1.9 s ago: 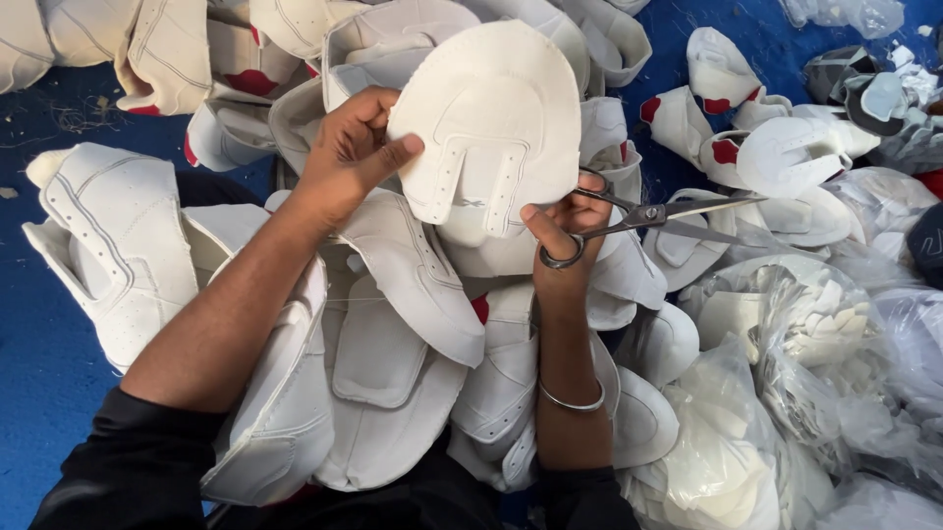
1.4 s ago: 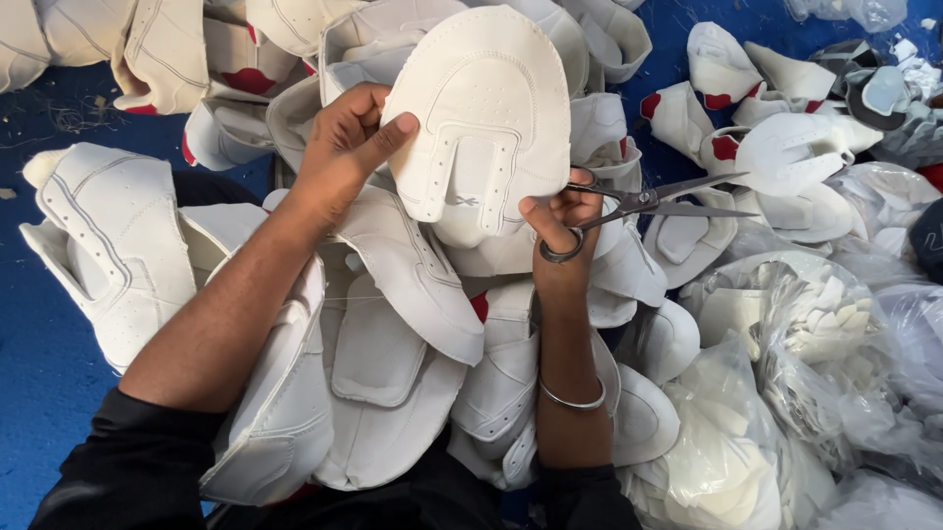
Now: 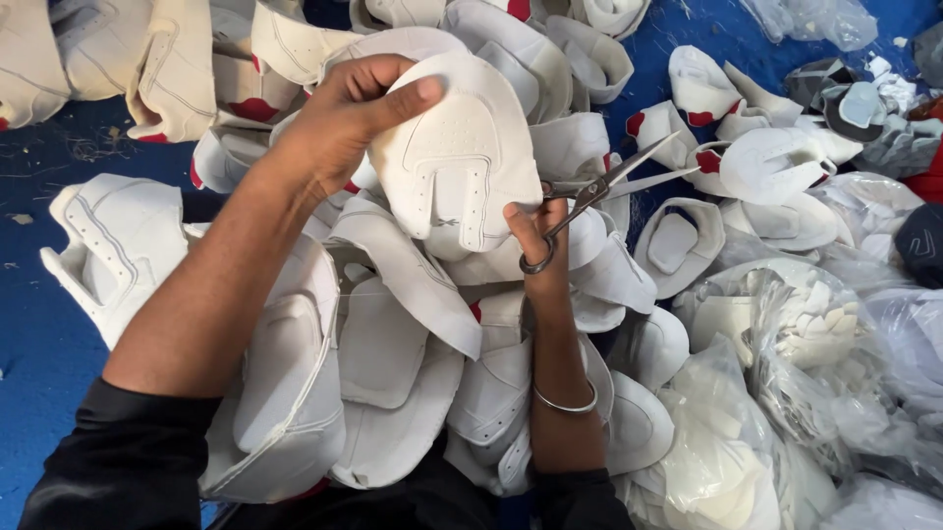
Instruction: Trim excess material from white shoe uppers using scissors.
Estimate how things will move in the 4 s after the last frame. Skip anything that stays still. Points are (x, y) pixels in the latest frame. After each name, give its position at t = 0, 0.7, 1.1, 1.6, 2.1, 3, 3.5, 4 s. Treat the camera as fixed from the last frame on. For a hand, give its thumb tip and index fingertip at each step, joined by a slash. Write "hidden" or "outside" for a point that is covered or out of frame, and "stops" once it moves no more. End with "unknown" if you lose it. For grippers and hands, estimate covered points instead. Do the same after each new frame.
metal scissors: (592, 191) (591, 190) (636, 136) (660, 204) (646, 103) (675, 124) (524, 249) (591, 178)
white shoe upper: (454, 150) (449, 141) (495, 149) (809, 129) hidden hidden hidden hidden
white shoe upper with red heel: (572, 147) (572, 147) (572, 147) (572, 147) (572, 147) (600, 101) (468, 119) (478, 63)
left hand: (434, 96)/(442, 98) (362, 70)/(398, 85) (344, 100)/(354, 109) (373, 120)/(379, 124) (388, 138)/(389, 140) (399, 156)/(391, 144) (432, 212)/(442, 151) (425, 182)/(421, 172)
right hand: (512, 212)/(520, 182) (511, 202)/(517, 180) (572, 167)/(566, 145) (656, 178)/(640, 178) (602, 122)/(606, 135) (587, 117)/(617, 125) (409, 267)/(454, 230) (490, 200)/(517, 167)

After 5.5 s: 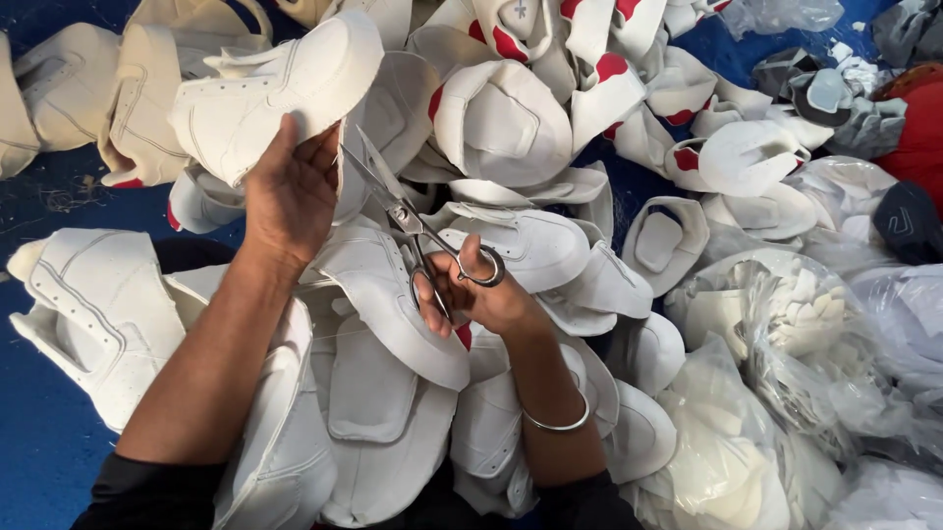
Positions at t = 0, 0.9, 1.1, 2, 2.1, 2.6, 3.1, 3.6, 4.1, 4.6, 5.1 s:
metal scissors: (404, 218) (491, 178) (540, 186) (573, 189) (566, 185) (591, 193) (570, 184) (431, 190) (436, 182) (428, 187) (423, 193)
white shoe upper with red heel: (273, 100) (321, 104) (394, 153) (420, 155) (418, 149) (449, 146) (426, 147) (305, 97) (313, 101) (311, 102) (315, 108)
left hand: (287, 120)/(316, 112) (298, 180)/(312, 140) (319, 214)/(342, 174) (401, 234)/(407, 180) (400, 220)/(402, 163) (375, 155)/(367, 132) (399, 205)/(398, 163) (340, 141)/(329, 109) (351, 149)/(335, 111) (306, 125)/(312, 103) (328, 137)/(339, 119)
right hand: (482, 238)/(426, 296) (520, 216)/(456, 229) (482, 226)/(459, 183) (480, 213)/(492, 189) (475, 210)/(484, 195) (495, 209)/(509, 203) (483, 205)/(492, 198) (441, 225)/(467, 227) (452, 219)/(475, 215) (422, 232)/(469, 233) (426, 227)/(471, 231)

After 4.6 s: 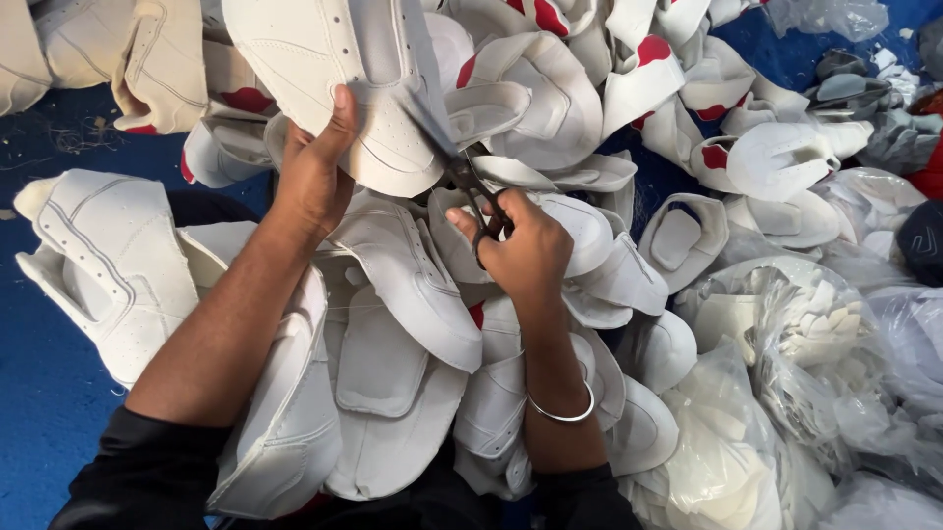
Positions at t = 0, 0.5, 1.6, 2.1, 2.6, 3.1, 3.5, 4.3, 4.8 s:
metal scissors: (460, 169) (453, 175) (594, 177) (642, 201) (651, 219) (638, 181) (714, 90) (563, 121) (737, 206)
white shoe upper with red heel: (346, 71) (350, 78) (488, 129) (537, 118) (612, 141) (606, 91) (606, 91) (478, 170) (440, 97)
left hand: (344, 94)/(348, 72) (365, 108)/(374, 91) (408, 162)/(405, 128) (256, 80)/(260, 90) (242, 70)/(183, 62) (390, 126)/(392, 127) (393, 133)/(396, 133) (438, 227)/(437, 128) (375, 130)/(383, 123)
right hand: (449, 215)/(496, 220) (453, 210)/(497, 218) (493, 212)/(510, 157) (561, 202)/(574, 162) (625, 196)/(625, 192) (591, 179)/(576, 184) (658, 116)/(686, 135) (550, 110)/(567, 80) (588, 231)/(572, 236)

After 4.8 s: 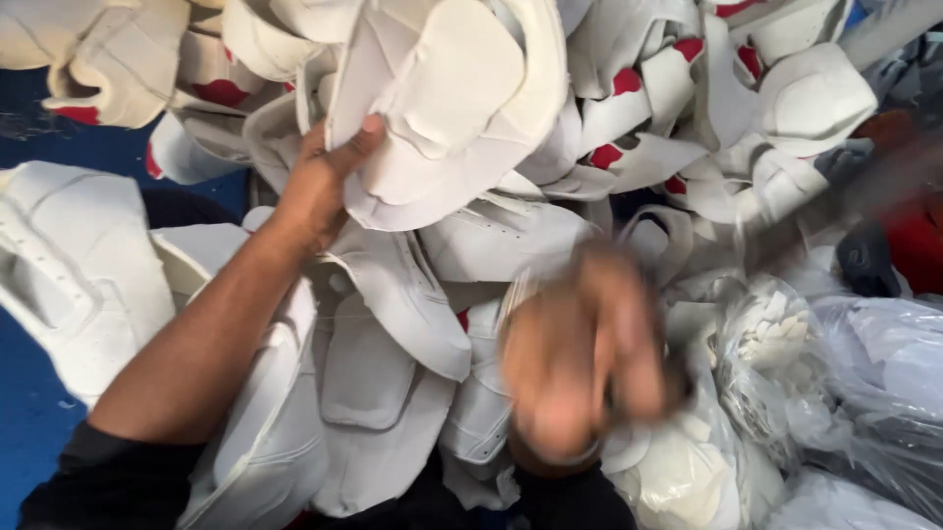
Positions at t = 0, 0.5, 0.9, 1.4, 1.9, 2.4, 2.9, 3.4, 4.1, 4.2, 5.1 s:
metal scissors: (774, 243) (913, 504) (879, 490) (709, 288) (553, 177) (453, 202) (448, 187) (500, 169) (512, 159) (534, 154) (517, 155)
white shoe upper with red heel: (442, 100) (442, 103) (431, 97) (434, 84) (460, 118) (319, 63) (332, 70) (338, 69) (306, 53) (298, 51) (354, 73)
left hand: (375, 133)/(379, 123) (377, 115)/(381, 102) (370, 112)/(369, 98) (396, 149)/(375, 102) (418, 171)/(416, 127) (345, 103)/(327, 83) (356, 108)/(349, 88) (363, 111)/(342, 95) (351, 103)/(329, 73) (343, 98)/(322, 72) (378, 119)/(350, 94)
right hand: (619, 259)/(599, 260) (640, 281)/(637, 279) (650, 277)/(656, 279) (596, 248)/(613, 256) (483, 210)/(511, 195) (503, 231)/(468, 277) (499, 217)/(470, 269) (535, 228)/(485, 251) (515, 226)/(485, 240) (534, 208)/(494, 227) (468, 210)/(496, 221)

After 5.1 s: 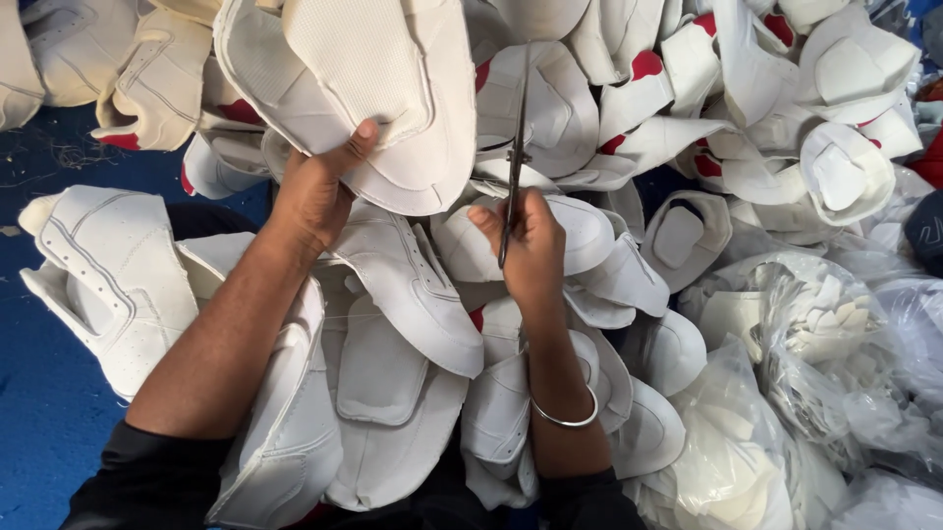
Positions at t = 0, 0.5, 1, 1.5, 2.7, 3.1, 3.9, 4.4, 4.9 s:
metal scissors: (517, 155) (495, 166) (485, 160) (480, 169) (479, 163) (483, 163) (590, 166) (624, 201) (616, 189)
white shoe upper with red heel: (354, 85) (340, 82) (346, 83) (345, 85) (342, 80) (343, 85) (447, 215) (454, 154) (461, 149)
left hand: (375, 127)/(354, 106) (369, 124)/(347, 103) (375, 131)/(341, 102) (375, 130)/(337, 103) (372, 130)/(340, 104) (375, 131)/(348, 105) (414, 176)/(404, 119) (334, 101)/(380, 95) (403, 147)/(407, 119)
right hand: (470, 212)/(500, 222) (453, 216)/(517, 208) (456, 215)/(490, 235) (454, 219)/(481, 222) (449, 223)/(477, 226) (454, 220)/(481, 230) (584, 209)/(520, 197) (540, 210)/(559, 193) (540, 201)/(553, 186)

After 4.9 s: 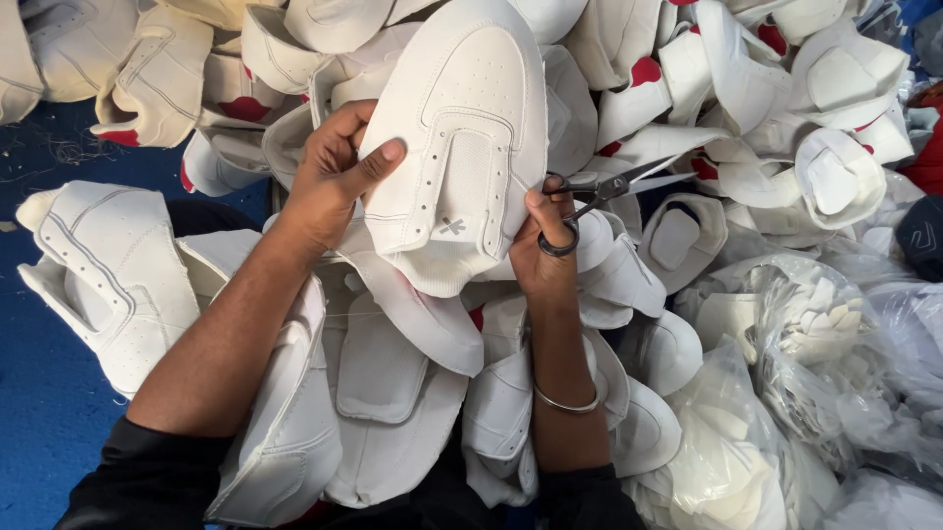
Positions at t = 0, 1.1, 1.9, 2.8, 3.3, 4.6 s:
metal scissors: (611, 187) (851, 285) (530, 110) (464, 159) (570, 162) (476, 147)
white shoe upper with red heel: (457, 147) outside (878, 248) stops
white shoe upper: hidden (428, 146) (430, 146) (354, 71) (487, 150) (358, 81)
left hand: (399, 146)/(403, 118) (374, 125)/(378, 123) (404, 160)/(384, 100) (336, 115)/(337, 90) (438, 235)/(436, 159) (356, 127)/(352, 85)
right hand: (537, 199)/(550, 184) (710, 217)/(702, 200) (498, 134)/(484, 158) (469, 212)/(425, 224) (506, 179)/(501, 168) (448, 192)/(467, 201)

